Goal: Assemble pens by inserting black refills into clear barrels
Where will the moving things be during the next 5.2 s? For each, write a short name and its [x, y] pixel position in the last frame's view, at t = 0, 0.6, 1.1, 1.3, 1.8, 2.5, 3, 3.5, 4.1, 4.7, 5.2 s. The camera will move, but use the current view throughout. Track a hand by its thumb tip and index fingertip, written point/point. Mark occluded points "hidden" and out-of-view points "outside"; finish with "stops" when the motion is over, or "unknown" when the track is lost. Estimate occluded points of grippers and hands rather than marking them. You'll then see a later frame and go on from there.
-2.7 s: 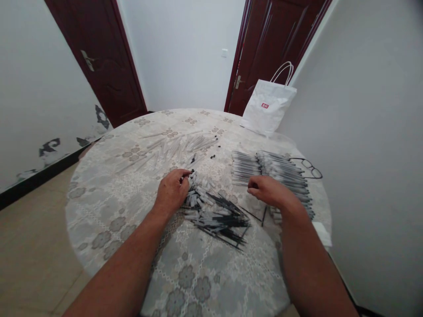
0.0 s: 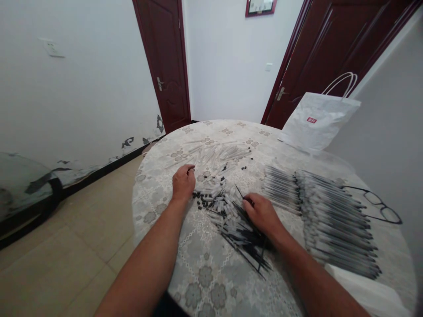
black pen refill: [242, 196] [254, 184] [261, 183] [264, 183] [259, 182] [256, 183] [267, 180] [278, 178] [280, 177] [256, 182] [255, 182]
clear pen barrel: hidden hidden hidden hidden hidden [182, 165] [220, 173] [233, 180] [230, 180] [227, 176] [227, 175]
left hand: [192, 170]/[196, 167] [199, 173]/[201, 170] [203, 179]/[206, 177] [201, 186]/[205, 183] [189, 173]/[189, 168] [184, 171]/[182, 170] [216, 174]/[217, 175] [223, 180]/[224, 179] [222, 180]/[223, 179] [217, 178]/[216, 174] [218, 178]/[216, 175]
right hand: [246, 201]/[244, 202] [248, 190]/[249, 190] [254, 188]/[255, 188] [257, 188]/[257, 187] [254, 190]/[254, 187] [250, 192]/[252, 188] [262, 182]/[262, 182] [275, 178]/[274, 178] [272, 180]/[269, 178] [260, 186]/[256, 184] [260, 187]/[255, 183]

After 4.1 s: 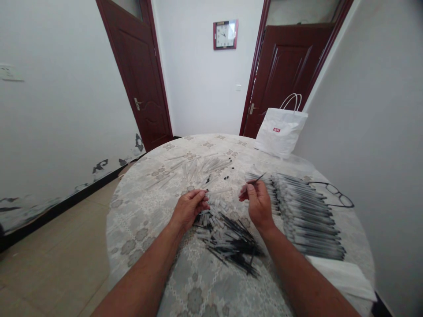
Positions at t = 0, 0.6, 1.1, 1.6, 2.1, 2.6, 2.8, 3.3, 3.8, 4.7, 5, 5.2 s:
black pen refill: [254, 182] [237, 190] [236, 190] [233, 191] [231, 193] [221, 199] [213, 200] [199, 192] [197, 191] [198, 193] [202, 194] [203, 195]
clear pen barrel: [213, 192] [210, 188] [209, 188] [208, 190] [209, 192] [213, 197] [212, 199] [199, 192] [197, 191] [198, 193] [202, 194] [203, 195]
left hand: [205, 193]/[206, 192] [200, 192]/[199, 189] [200, 192]/[199, 189] [200, 192]/[199, 189] [200, 192]/[199, 189] [207, 196]/[207, 195] [213, 200]/[213, 199] [198, 190]/[200, 192] [193, 188]/[194, 190] [197, 190]/[197, 192] [203, 193]/[201, 194] [205, 194]/[202, 194]
right hand: [249, 187]/[247, 185] [241, 194]/[237, 193] [241, 194]/[237, 191] [242, 195]/[237, 191] [240, 197]/[234, 192] [234, 201]/[226, 196] [232, 199]/[226, 190] [237, 195]/[233, 191] [230, 180]/[226, 177] [231, 211]/[228, 211] [234, 204]/[229, 204] [229, 203]/[225, 201]

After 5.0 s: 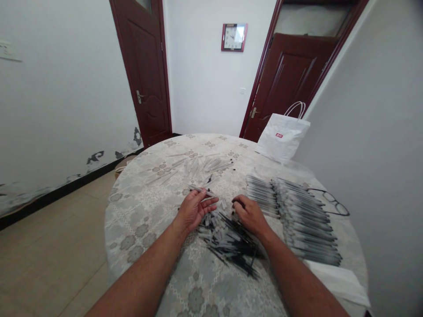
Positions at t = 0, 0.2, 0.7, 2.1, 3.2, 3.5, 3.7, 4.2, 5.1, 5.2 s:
black pen refill: [206, 193] [207, 194] [209, 195] [208, 199] [209, 200] [211, 200] [212, 201] [211, 200] stops
clear pen barrel: [206, 193] [207, 194] [208, 194] [207, 199] [208, 199] [210, 199] [212, 200] [211, 200] stops
small pen tip: [233, 205] [229, 200] [225, 201] [224, 208] [226, 205] [226, 206] [228, 207] [227, 205] stops
left hand: [208, 192]/[205, 193] [210, 194]/[206, 193] [214, 196]/[210, 194] [217, 199]/[213, 202] [216, 198]/[212, 201] [217, 200]/[214, 203] [219, 202]/[216, 203] [219, 203]/[216, 201] [216, 198]/[213, 198] [215, 197]/[213, 199]
right hand: [237, 205]/[232, 205] [232, 204]/[228, 201] [227, 205]/[228, 203] [228, 210]/[226, 207] [229, 210]/[227, 207] [230, 209]/[229, 214] [231, 205]/[231, 219] [230, 205]/[230, 215] [230, 208]/[227, 208] [229, 208]/[226, 207]

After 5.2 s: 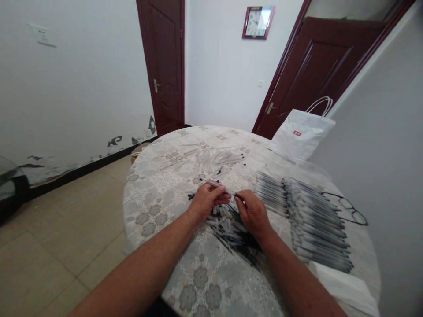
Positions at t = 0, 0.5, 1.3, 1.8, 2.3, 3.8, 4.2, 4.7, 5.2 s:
black pen refill: [219, 188] [222, 189] [221, 188] [223, 189] [222, 190] [234, 190] stops
clear pen barrel: [218, 188] [221, 189] [220, 188] [222, 189] [221, 190] [234, 190] stops
left hand: [225, 187]/[223, 189] [228, 190]/[225, 190] [228, 191]/[228, 191] [228, 191]/[229, 190] [229, 191]/[228, 191] [202, 196]/[205, 190] [207, 195]/[208, 191] [205, 194]/[208, 191] [203, 175]/[203, 170]
right hand: [238, 199]/[235, 198] [240, 198]/[238, 207] [242, 193]/[238, 205] [243, 192]/[238, 204] [242, 194]/[242, 205] [245, 197]/[243, 195] stops

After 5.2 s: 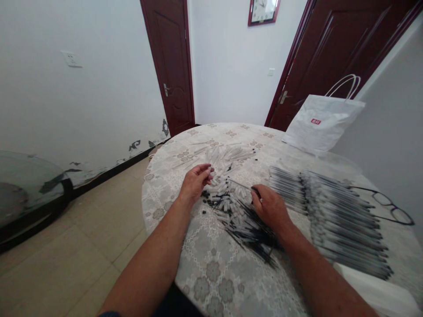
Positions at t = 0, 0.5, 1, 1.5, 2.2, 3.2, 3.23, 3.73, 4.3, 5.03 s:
black pen refill: [243, 185] [239, 184] [237, 185] [233, 186] [234, 185] [240, 187] [240, 189] [282, 197] [279, 200] hidden
clear pen barrel: [243, 185] [239, 184] [237, 185] [233, 186] [234, 185] [240, 187] [240, 189] [282, 197] [279, 200] hidden
small black end plug: [211, 166] [217, 171] [218, 175] [216, 175] [218, 175] [229, 177] [229, 177] hidden hidden hidden
left hand: [211, 171]/[211, 167] [216, 174]/[216, 170] [217, 174]/[216, 172] [216, 172]/[214, 174] [219, 172]/[216, 174] [231, 181]/[230, 181] [234, 184]/[233, 184] [217, 172]/[217, 173] [198, 165]/[198, 166] [211, 188]/[210, 188]
right hand: [254, 194]/[252, 190] [251, 195]/[248, 190] [250, 196]/[246, 192] [248, 198]/[244, 193] [248, 197]/[246, 193] [248, 195]/[246, 195] [247, 196]/[245, 195] [282, 203]/[280, 203] [284, 205]/[278, 205] [260, 200]/[260, 201]

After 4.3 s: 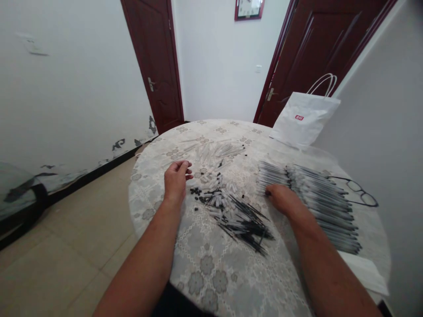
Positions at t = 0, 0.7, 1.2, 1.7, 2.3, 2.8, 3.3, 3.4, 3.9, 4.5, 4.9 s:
black pen refill: hidden hidden hidden hidden hidden [244, 193] [243, 192] [244, 189] [243, 175] [245, 172] [238, 172]
clear pen barrel: hidden hidden hidden hidden hidden [190, 172] [205, 168] [210, 166] stops
left hand: [188, 163]/[189, 163] [202, 185]/[201, 185] [196, 186]/[199, 184] [195, 185]/[200, 182] [200, 187]/[204, 185] [196, 173]/[195, 172] [203, 163]/[202, 158] [207, 163]/[205, 158] [201, 165]/[199, 165] [202, 165]/[200, 166] [204, 166]/[202, 166]
right hand: [272, 197]/[267, 197] [250, 194]/[250, 194] [244, 203]/[246, 204] [240, 202]/[242, 204] [240, 201]/[241, 202] [243, 192]/[242, 193] [249, 182]/[250, 167] [249, 181]/[250, 167] [259, 174]/[259, 173] [261, 173]/[262, 173] [256, 176]/[254, 175]

